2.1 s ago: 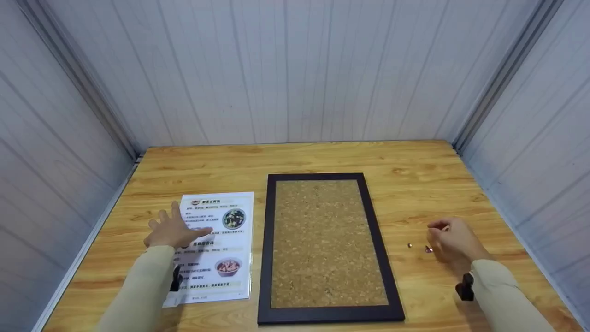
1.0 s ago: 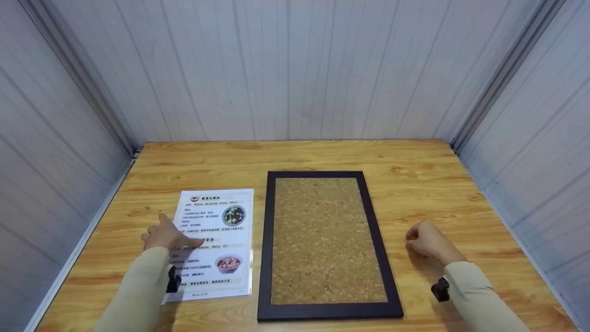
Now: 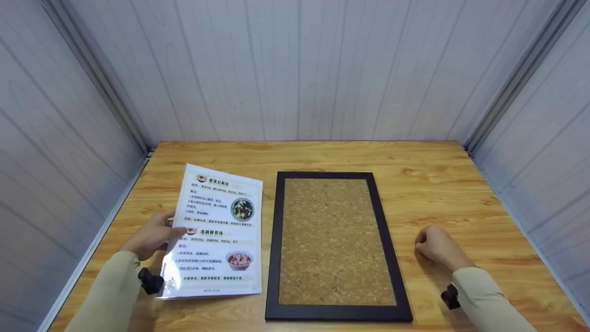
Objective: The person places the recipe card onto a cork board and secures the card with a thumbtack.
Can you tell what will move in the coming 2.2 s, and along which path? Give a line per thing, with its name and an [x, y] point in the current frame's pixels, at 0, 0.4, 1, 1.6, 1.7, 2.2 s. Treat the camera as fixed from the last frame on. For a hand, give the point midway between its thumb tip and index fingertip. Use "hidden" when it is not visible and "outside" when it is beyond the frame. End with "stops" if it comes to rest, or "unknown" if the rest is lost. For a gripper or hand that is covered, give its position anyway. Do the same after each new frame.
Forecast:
laminated recipe card: [217, 233] [216, 232] [213, 227] [252, 232] [265, 232] [319, 230]
left hand: [187, 219] [187, 218] [178, 210] [217, 215] [229, 214] [283, 210]

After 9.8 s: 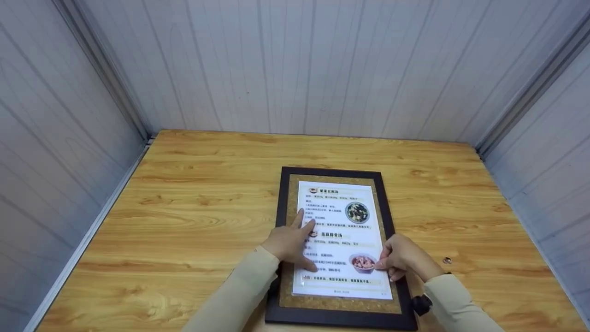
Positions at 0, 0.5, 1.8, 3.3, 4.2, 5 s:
blue thumbtack: [447, 261] [447, 261] [447, 261] hidden [431, 245] [401, 214]
right hand: [376, 265] [377, 265] [397, 250] [444, 257] [429, 242] [400, 214]

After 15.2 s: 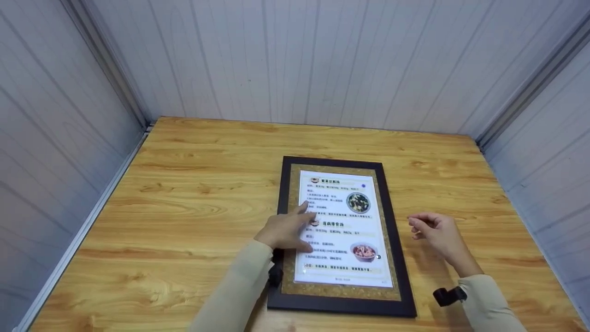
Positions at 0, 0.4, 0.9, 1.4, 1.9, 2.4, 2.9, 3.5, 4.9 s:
small metallic thumbtack: [409, 218] [392, 224] [373, 226] [344, 231] [318, 246] [303, 259] [301, 262] [301, 264] hidden
right hand: [406, 218] [390, 223] [370, 226] [340, 232] [314, 247] [300, 259] [299, 262] stops

